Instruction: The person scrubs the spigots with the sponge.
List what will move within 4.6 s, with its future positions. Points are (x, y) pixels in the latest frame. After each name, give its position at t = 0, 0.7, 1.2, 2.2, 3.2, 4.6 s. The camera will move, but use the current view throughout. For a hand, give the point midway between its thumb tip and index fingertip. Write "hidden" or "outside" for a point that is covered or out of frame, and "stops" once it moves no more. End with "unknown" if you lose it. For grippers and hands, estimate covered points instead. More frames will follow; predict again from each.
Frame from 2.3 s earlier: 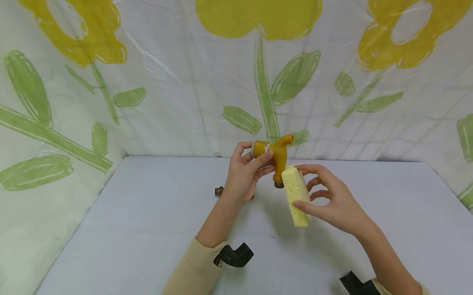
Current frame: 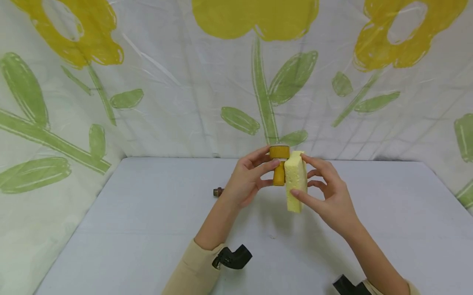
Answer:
yellow spigot: (280, 163) (290, 176) (294, 179) (297, 182) (301, 184) (297, 180)
yellow sponge: (296, 181) (307, 173) (315, 170) (325, 164) (330, 163) (322, 167)
left hand: (273, 154) (283, 166) (289, 171) (293, 172) (294, 175) (288, 177)
right hand: (295, 174) (308, 165) (317, 161) (329, 156) (336, 155) (329, 156)

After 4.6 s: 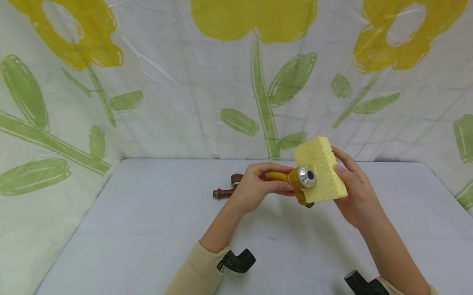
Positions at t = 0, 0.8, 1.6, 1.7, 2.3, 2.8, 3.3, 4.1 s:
yellow spigot: (296, 181) (296, 180) (286, 184) (283, 184) (283, 191) (282, 189) (280, 185) (275, 182)
yellow sponge: (321, 169) (325, 174) (327, 191) (327, 193) (325, 202) (324, 203) (322, 200) (321, 192)
left hand: (288, 178) (289, 178) (282, 181) (281, 181) (280, 189) (280, 187) (280, 184) (277, 176)
right hand: (328, 158) (327, 158) (320, 174) (319, 177) (314, 187) (312, 190) (310, 192) (306, 194)

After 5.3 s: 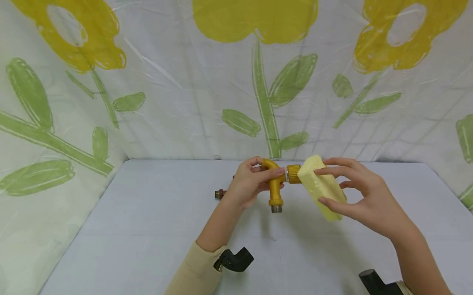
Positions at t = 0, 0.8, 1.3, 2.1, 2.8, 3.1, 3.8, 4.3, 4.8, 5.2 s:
yellow spigot: (276, 178) (278, 179) (278, 174) (282, 180) (281, 177) (283, 178) (282, 178) (282, 178) (278, 173) (283, 167)
yellow sponge: (322, 188) (321, 183) (314, 184) (323, 180) (321, 181) (323, 177) (321, 179) (325, 174) (331, 172) (336, 172)
left hand: (271, 170) (275, 171) (274, 165) (277, 172) (276, 167) (277, 169) (280, 168) (283, 167) (279, 159) (280, 164)
right hand: (316, 188) (320, 173) (315, 179) (323, 169) (320, 175) (322, 173) (320, 173) (324, 167) (330, 164) (335, 162)

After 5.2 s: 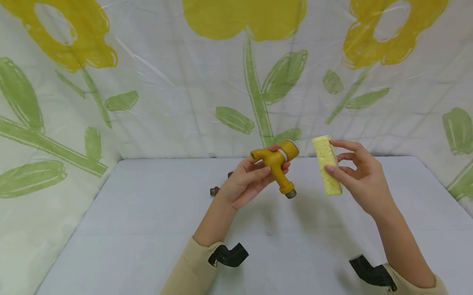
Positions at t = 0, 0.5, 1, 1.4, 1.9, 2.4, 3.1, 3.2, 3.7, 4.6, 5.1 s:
yellow spigot: hidden (277, 162) (279, 171) (280, 176) (284, 179) (285, 186) (287, 186) (287, 187) (284, 190) stops
brown spigot: (215, 192) (215, 192) (215, 192) (215, 192) (215, 192) (215, 192) (215, 192) (215, 192) (215, 192) (215, 192) (234, 188)
yellow sponge: (327, 166) (331, 164) (334, 163) (336, 161) (338, 161) (339, 161) (340, 162) (340, 162) (332, 164) (307, 170) (298, 167)
left hand: (273, 159) (274, 165) (278, 168) (279, 173) (282, 177) (286, 184) (287, 183) (286, 182) (267, 180) (228, 184) (227, 190)
right hand: (326, 156) (330, 155) (332, 154) (333, 153) (335, 151) (337, 152) (338, 152) (337, 152) (330, 155) (303, 160) (295, 157)

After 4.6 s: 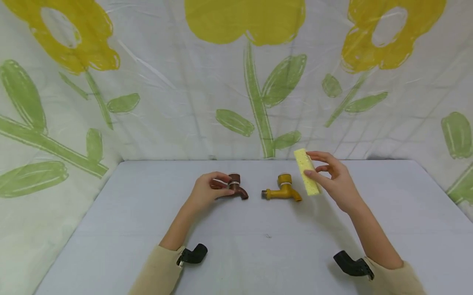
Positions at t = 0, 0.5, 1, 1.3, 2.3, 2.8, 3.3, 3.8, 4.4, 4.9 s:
brown spigot: (234, 188) (233, 188) (233, 187) (235, 185) (241, 181) (250, 176) (253, 174) (253, 166) (255, 162) (258, 160)
yellow sponge: (307, 172) (298, 169) (296, 172) (298, 172) (298, 172) (294, 174) (287, 177) (281, 174) (283, 172) (284, 170)
left hand: (228, 186) (227, 192) (226, 191) (228, 191) (226, 187) (232, 183) (235, 183) (237, 172) (241, 169) (242, 169)
right hand: (303, 162) (294, 160) (292, 162) (294, 162) (294, 162) (289, 164) (278, 168) (271, 168) stops

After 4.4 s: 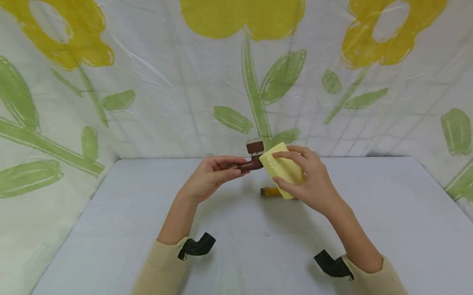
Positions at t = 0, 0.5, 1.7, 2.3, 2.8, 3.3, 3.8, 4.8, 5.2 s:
brown spigot: (254, 161) (256, 161) (256, 162) (257, 160) (265, 168) (262, 172) (257, 165) (256, 162) (252, 164)
left hand: (239, 168) (240, 168) (246, 168) (247, 168) (253, 174) (254, 174) (250, 169) stops
right hand: (272, 168) (272, 168) (267, 171) (272, 168) (276, 163) (275, 165) (271, 169) (264, 172) (262, 175)

